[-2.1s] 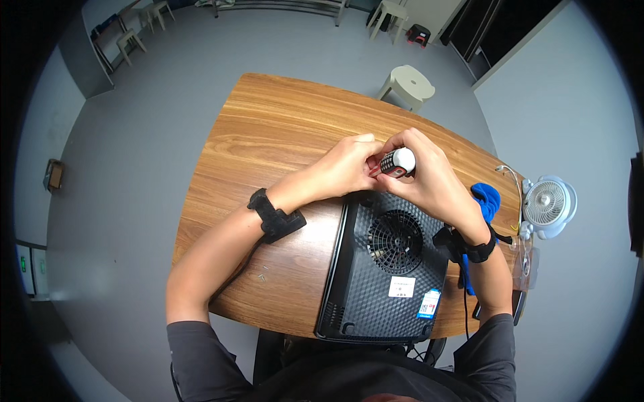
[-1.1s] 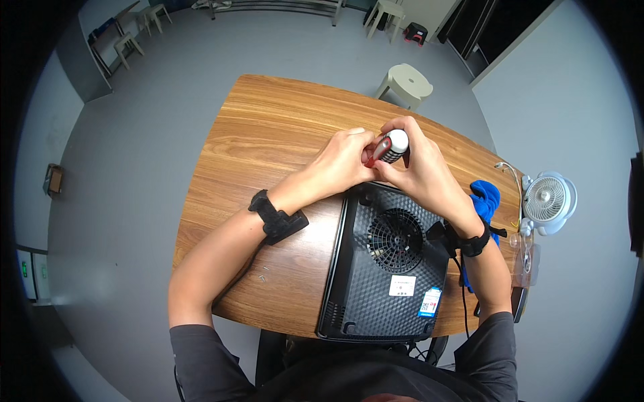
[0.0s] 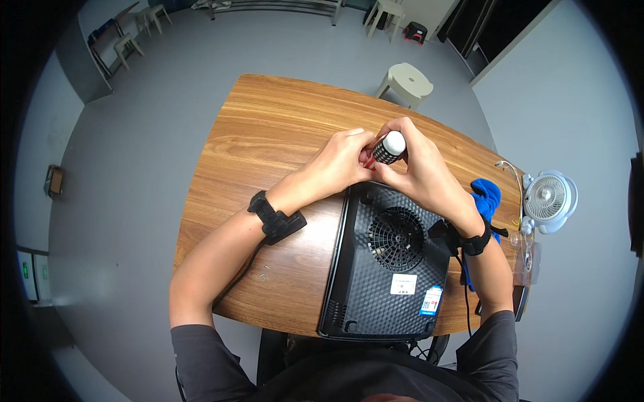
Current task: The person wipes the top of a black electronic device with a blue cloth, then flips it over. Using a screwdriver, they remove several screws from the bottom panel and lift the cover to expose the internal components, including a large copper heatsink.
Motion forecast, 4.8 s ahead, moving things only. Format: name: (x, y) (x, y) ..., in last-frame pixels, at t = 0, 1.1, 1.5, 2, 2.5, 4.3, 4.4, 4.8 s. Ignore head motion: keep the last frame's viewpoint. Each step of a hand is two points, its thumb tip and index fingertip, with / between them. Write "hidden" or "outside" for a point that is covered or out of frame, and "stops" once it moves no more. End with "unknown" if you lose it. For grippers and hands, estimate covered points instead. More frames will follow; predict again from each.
red and black screwdriver: (382, 153) (385, 155) (390, 159) (391, 164) stops
left hand: (378, 173)/(366, 154) (381, 176)/(366, 157) (377, 180)/(362, 163) (377, 180)/(369, 166) (375, 178)/(367, 167) (359, 166)/(346, 176) stops
right hand: (381, 164)/(386, 135) (378, 165)/(393, 145) (383, 169)/(396, 147) (383, 175)/(400, 150) (389, 175)/(401, 151) (382, 173)/(396, 150) (382, 172)/(396, 150) (389, 164)/(399, 143)

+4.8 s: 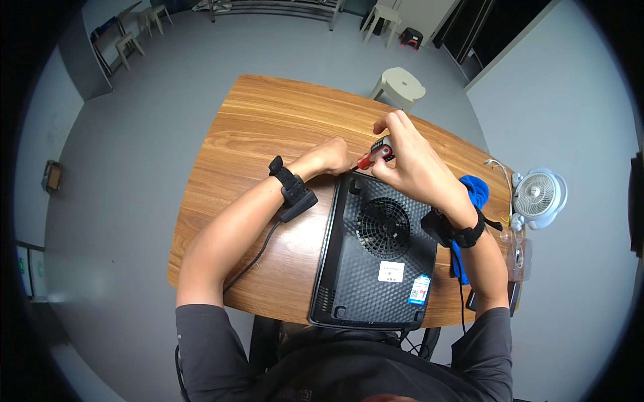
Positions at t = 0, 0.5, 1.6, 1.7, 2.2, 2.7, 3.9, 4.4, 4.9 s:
left hand: (352, 163)/(336, 171) (349, 163)/(338, 169) (350, 160)/(341, 170) (350, 160)/(340, 170) (352, 159)/(340, 171) (353, 160)/(338, 171) (352, 159)/(337, 171) (353, 159)/(337, 170) (335, 160)/(326, 175)
right hand: (374, 153)/(383, 135) (368, 150)/(378, 138) (367, 147)/(378, 134) (371, 149)/(378, 135) (368, 154)/(369, 133) (368, 156)/(366, 135) (375, 153)/(377, 136) (375, 154)/(375, 135) (369, 157)/(368, 136)

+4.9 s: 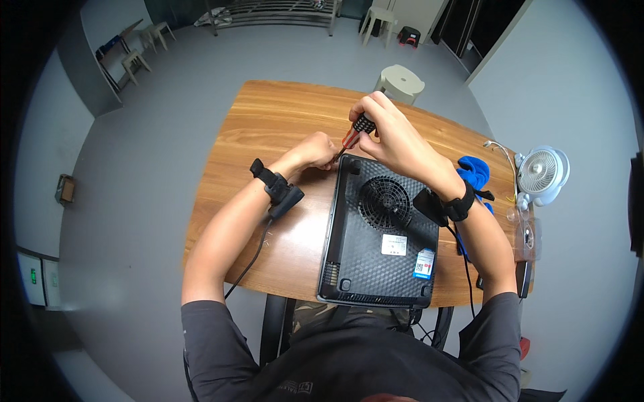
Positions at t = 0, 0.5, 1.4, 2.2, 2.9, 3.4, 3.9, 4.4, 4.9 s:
red and black screwdriver: (356, 132) (342, 145) (368, 174) (400, 175) (426, 208) (451, 229) (447, 226) (453, 235) (453, 242)
small metal screw: (335, 162) (318, 176) (263, 223) hidden hidden hidden hidden hidden hidden
left hand: (338, 149)/(331, 162) (313, 179)/(310, 178) (255, 227)/(254, 221) (263, 215)/(261, 204) (427, 221)/(419, 216) (417, 259)/(425, 234) (374, 259)/(379, 232) (356, 265)/(353, 234) (350, 263)/(345, 225)
right hand: (362, 136)/(358, 118) (349, 146)/(345, 126) (376, 174)/(384, 152) (406, 181)/(421, 165) (420, 228)/(433, 213) (445, 238)/(458, 225) (440, 238)/(454, 225) (442, 243)/(459, 227) (418, 239)/(429, 222)

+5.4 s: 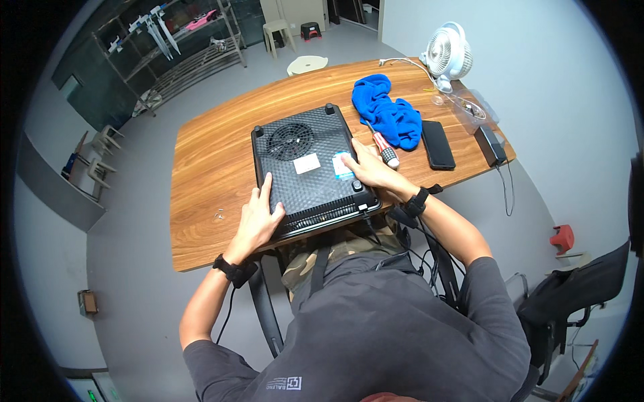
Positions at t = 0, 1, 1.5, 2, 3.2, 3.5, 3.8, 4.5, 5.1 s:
black cooker housing with copper coil: (310, 168) (305, 159) (292, 152) (260, 150) (219, 163) (214, 156) (240, 152) (305, 163) (307, 167)
left hand: (280, 206)/(267, 174) (272, 201)/(260, 173) (284, 157)/(271, 146) (284, 102)/(244, 86) (180, 138)/(178, 116) (163, 138)/(164, 116) (180, 155)/(179, 129) (255, 180)/(250, 156) (257, 185)/(253, 160)
right hand: (343, 157)/(348, 145) (344, 120)/(345, 117) (313, 100)/(314, 94) (264, 86)/(261, 86) (253, 188)/(265, 187) (254, 175)/(263, 176) (288, 149)/(297, 153) (349, 144)/(357, 145) (355, 152)/(366, 154)

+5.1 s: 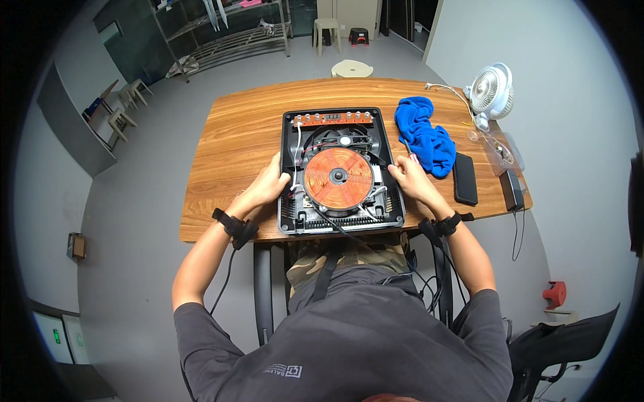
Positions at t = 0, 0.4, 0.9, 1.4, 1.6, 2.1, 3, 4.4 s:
red and black screwdriver: (416, 162) (416, 162) (416, 162) (416, 162) (415, 163) (413, 165) (401, 146) (381, 128)
left hand: (285, 175)/(286, 150) (286, 176)/(285, 155) (284, 173)/(278, 157) (282, 175)/(273, 157) (283, 175)/(273, 157) (288, 174)/(278, 164) (290, 176)/(279, 163) (374, 148)/(373, 140)
right hand: (388, 167)/(398, 171) (389, 168)/(397, 175) (386, 168)/(390, 175) (384, 167)/(388, 177) (395, 161)/(405, 169) (408, 170)/(423, 171) (407, 145)/(416, 141) (370, 122)/(389, 116)

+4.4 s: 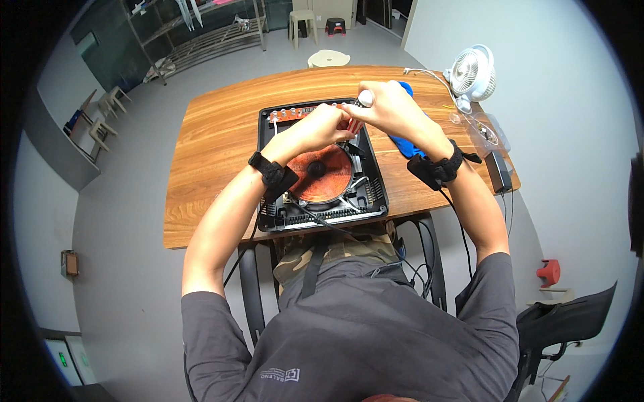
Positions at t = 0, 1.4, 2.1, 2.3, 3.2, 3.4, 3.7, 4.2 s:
red and black screwdriver: (357, 116) (347, 104) (335, 108) (334, 105) (341, 112) stops
left hand: (351, 136)/(350, 129) (357, 128)/(349, 119) (347, 121)/(344, 119) (348, 121)/(344, 118) (350, 126)/(346, 120) stops
right hand: (345, 110)/(365, 103) (338, 99)/(355, 94) (331, 101)/(348, 96) (329, 99)/(341, 90) (333, 97)/(350, 95) (332, 100)/(348, 92) (331, 104)/(352, 98) (334, 107)/(349, 95)

